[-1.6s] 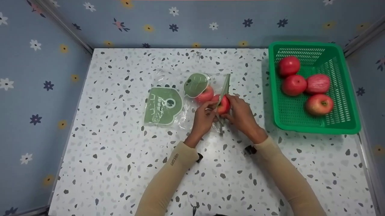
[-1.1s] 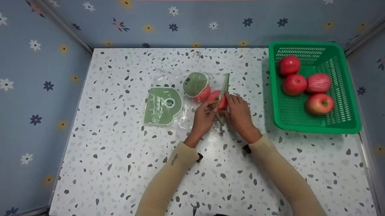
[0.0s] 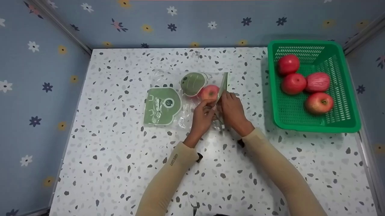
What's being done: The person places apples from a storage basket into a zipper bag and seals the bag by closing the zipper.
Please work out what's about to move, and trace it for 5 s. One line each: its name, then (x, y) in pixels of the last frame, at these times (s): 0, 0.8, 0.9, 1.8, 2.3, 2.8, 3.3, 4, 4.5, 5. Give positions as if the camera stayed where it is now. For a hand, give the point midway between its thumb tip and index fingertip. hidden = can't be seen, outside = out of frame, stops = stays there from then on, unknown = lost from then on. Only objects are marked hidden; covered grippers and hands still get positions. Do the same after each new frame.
right hand: (216, 95) (223, 93) (225, 94) (259, 89) (283, 89) (305, 90) (315, 93) (314, 97) stops

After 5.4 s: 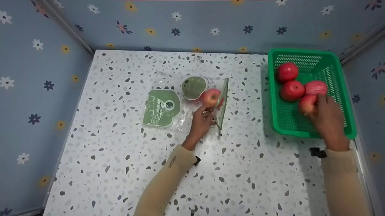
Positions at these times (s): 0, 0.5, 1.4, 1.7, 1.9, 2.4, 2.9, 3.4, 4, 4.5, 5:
red-yellow apple: (310, 105) (302, 101) (287, 97) (284, 95) (280, 94) (263, 97) (247, 102) (237, 106) (228, 107) stops
right hand: (308, 102) (300, 98) (284, 94) (281, 92) (277, 92) (260, 95) (245, 100) (234, 103) (226, 105) (223, 105) (220, 105)

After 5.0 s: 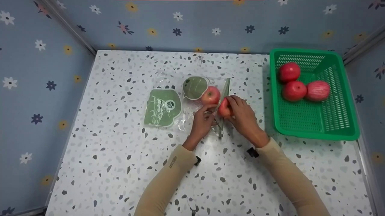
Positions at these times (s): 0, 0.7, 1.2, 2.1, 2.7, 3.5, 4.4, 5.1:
red-yellow apple: (226, 108) (222, 110) (221, 110) (214, 108) stops
right hand: (222, 105) (217, 106) (219, 107) (215, 107) (214, 106) (249, 100) (285, 92) (298, 85)

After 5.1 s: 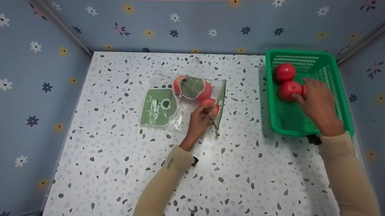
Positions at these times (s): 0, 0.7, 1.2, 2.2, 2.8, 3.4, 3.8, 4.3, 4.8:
red apple: (291, 91) (291, 91) (289, 91) (289, 92) (290, 92) (291, 91) (291, 90) (289, 88) (275, 89)
right hand: (294, 85) (290, 84) (288, 87) (283, 89) (285, 88) (286, 89) (287, 89) (285, 86) (272, 89)

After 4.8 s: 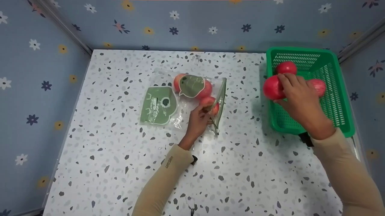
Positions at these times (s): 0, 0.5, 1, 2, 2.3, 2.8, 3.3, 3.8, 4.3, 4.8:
red apple: (276, 88) (258, 97) (243, 105) (229, 108) (228, 108) (224, 108) (222, 109) (219, 109) (218, 109) (215, 108)
right hand: (272, 87) (256, 95) (240, 103) (226, 105) (224, 105) (220, 105) (217, 105) (213, 106) stops

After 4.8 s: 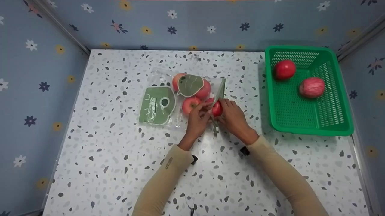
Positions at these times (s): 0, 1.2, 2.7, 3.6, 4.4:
red apple: (214, 107) (206, 106) stops
right hand: (212, 105) (208, 104) (240, 99) (284, 85) (303, 80)

